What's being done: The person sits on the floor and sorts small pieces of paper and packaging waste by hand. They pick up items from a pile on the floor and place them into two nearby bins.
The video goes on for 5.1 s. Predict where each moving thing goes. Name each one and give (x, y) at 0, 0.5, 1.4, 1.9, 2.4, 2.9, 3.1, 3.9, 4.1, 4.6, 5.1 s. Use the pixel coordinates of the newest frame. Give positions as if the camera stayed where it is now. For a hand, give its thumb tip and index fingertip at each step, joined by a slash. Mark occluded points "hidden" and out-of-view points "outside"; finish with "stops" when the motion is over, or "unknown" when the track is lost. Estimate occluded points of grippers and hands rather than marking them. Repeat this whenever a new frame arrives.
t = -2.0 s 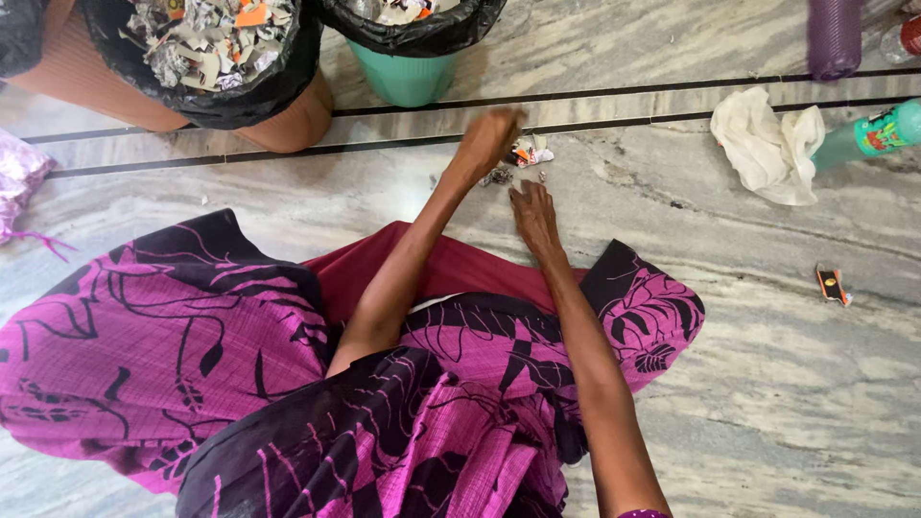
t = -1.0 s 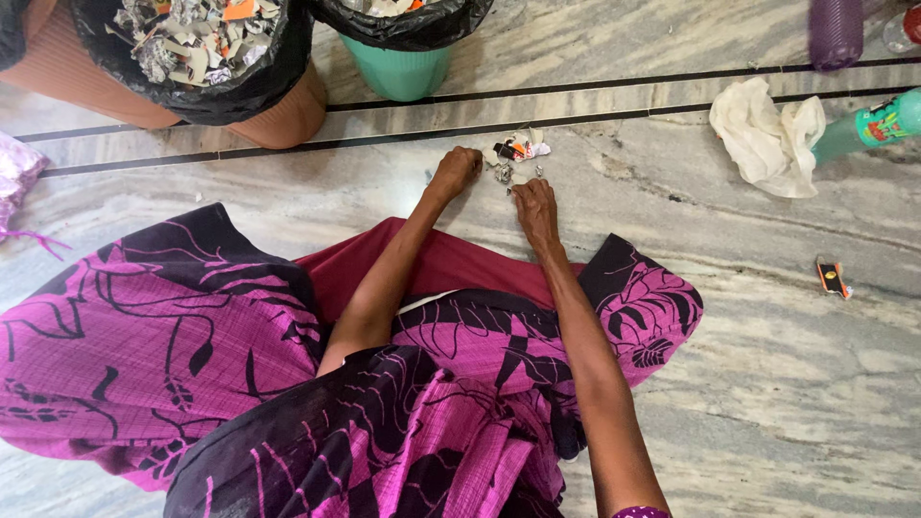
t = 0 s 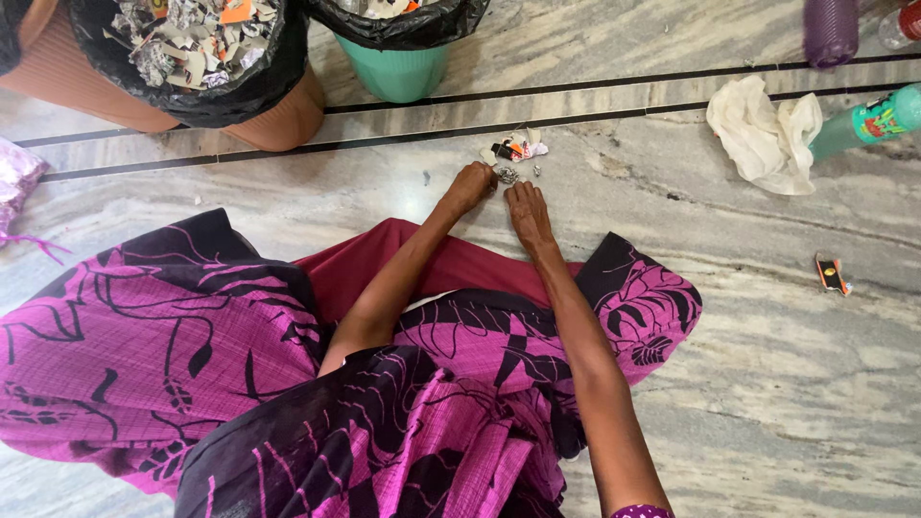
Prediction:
crumpled grey printed paper scraps: (508, 176) (508, 176) (508, 176) (508, 176) (508, 176) (508, 176) (508, 176) (512, 182) (512, 183) (520, 182) (541, 176)
left hand: (490, 187)/(492, 186) (495, 182)/(495, 181) (503, 184)/(502, 183) (406, 30)/(404, 7) (400, 24)/outside (504, 107)/(506, 98) (500, 164)/(508, 157) (509, 185)/(511, 182) (508, 185)/(510, 178) (522, 176)/(518, 185) (507, 168)/(503, 170)
right hand: (510, 203)/(508, 197) (507, 204)/(507, 197) (513, 194)/(514, 189) (448, 32)/(450, 31) (469, 36)/(467, 8) (530, 188)/(530, 173) (517, 189)/(514, 180) (512, 190)/(513, 179) (516, 188)/(515, 180) (526, 179)/(523, 175) (544, 169)/(546, 165)

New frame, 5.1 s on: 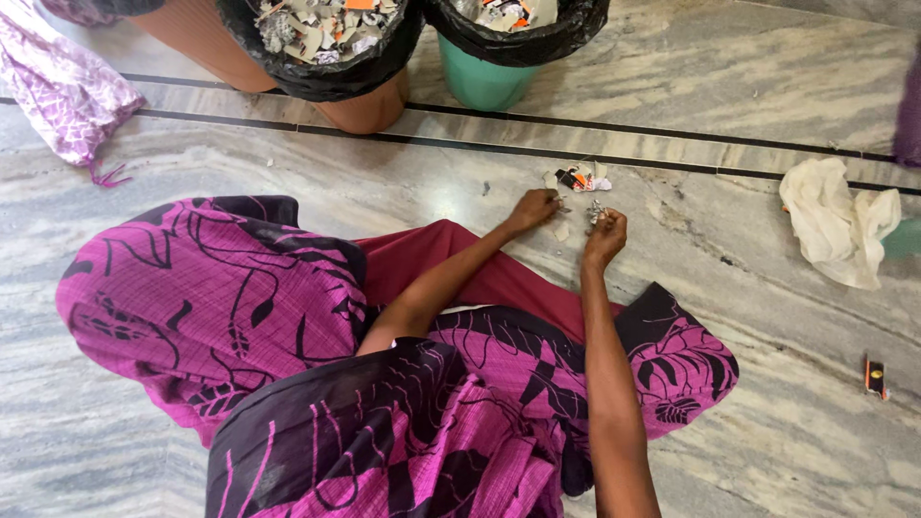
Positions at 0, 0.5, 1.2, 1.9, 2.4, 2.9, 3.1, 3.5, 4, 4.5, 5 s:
crumpled grey printed paper scraps: (596, 214) (561, 217) (564, 217) (576, 216) (559, 210) (547, 208) (551, 206) (560, 212) (574, 200) (554, 220) (556, 217)
left hand: (564, 199)/(560, 200) (549, 210)/(555, 198) (561, 217)/(559, 213) (558, 211)/(565, 204) (552, 221)/(552, 209) (544, 201)/(549, 198) (544, 204)/(546, 196) (561, 215)/(559, 209) (568, 197)/(570, 191) (560, 209)/(556, 208) (563, 214)/(559, 206)
right hand: (600, 209)/(603, 206) (572, 217)/(574, 211) (571, 212)/(570, 216) (592, 214)/(593, 208) (567, 219)/(568, 204) (583, 215)/(583, 216) (585, 218)/(582, 209) (569, 216)/(572, 205) (579, 216)/(582, 210) (558, 223)/(560, 214) (562, 223)/(564, 218)

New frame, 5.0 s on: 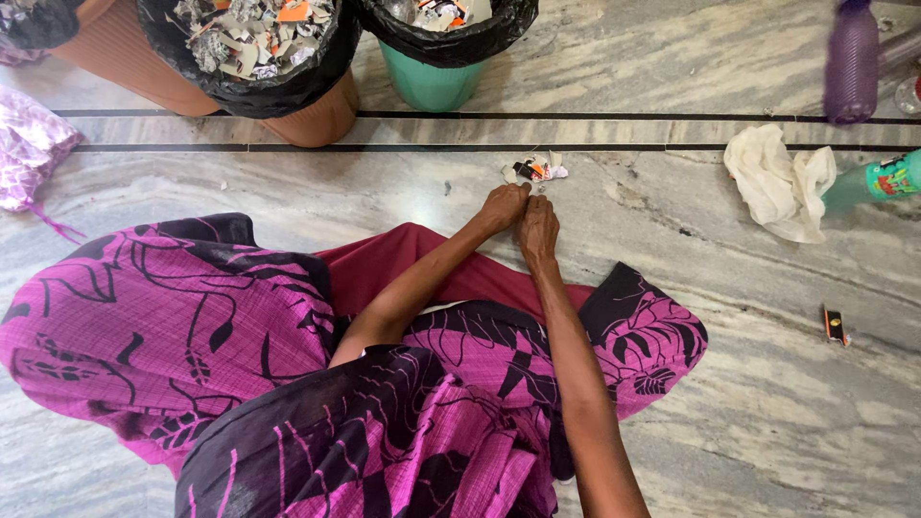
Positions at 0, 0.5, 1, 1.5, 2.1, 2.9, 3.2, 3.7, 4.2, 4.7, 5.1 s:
small white paper scrap: (530, 207) (533, 204) (535, 202) (537, 203) (541, 204) (532, 210) (537, 209) (545, 207) (528, 112) hidden hidden
left hand: (526, 200)/(522, 193) (536, 193)/(539, 186) (534, 195)/(529, 196) (531, 209)/(524, 209) (520, 208)/(512, 202) (522, 204)/(516, 200) (528, 214)/(516, 213) (532, 206)/(529, 199) (504, 97)/(520, 64) (443, 40)/outside (448, 45)/outside
right hand: (527, 209)/(528, 204) (543, 205)/(542, 197) (530, 203)/(533, 195) (533, 214)/(530, 203) (540, 207)/(542, 201) (528, 211)/(529, 202) (531, 209)/(531, 205) (546, 210)/(546, 201) (529, 118)/(528, 103) (448, 45)/(445, 5) (516, 97)/(504, 63)

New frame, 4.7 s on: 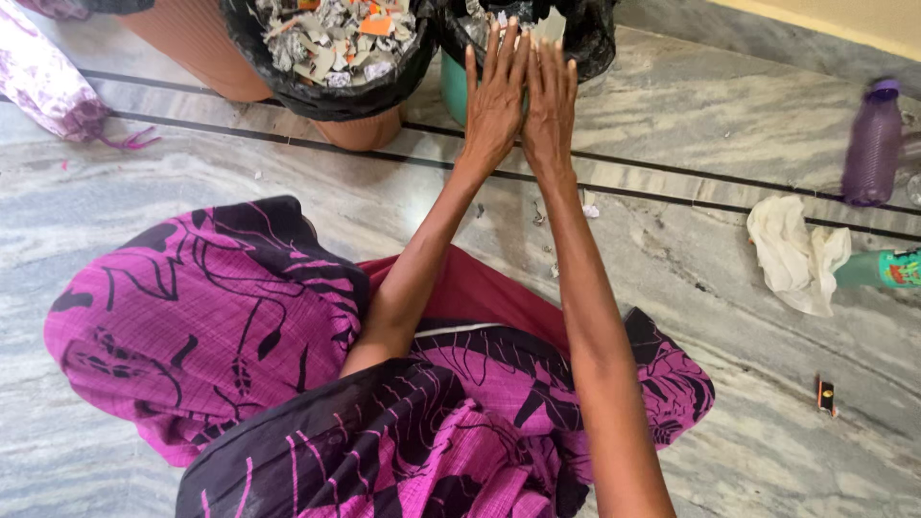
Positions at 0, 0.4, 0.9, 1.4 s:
left hand: (521, 80)/(522, 35) (524, 86)/(530, 41) (531, 86)/(538, 65) (519, 100)/(530, 74)
right hand: (524, 86)/(531, 48) (580, 147)/(576, 113) (577, 233)/(576, 217) (522, 159)/(524, 131)

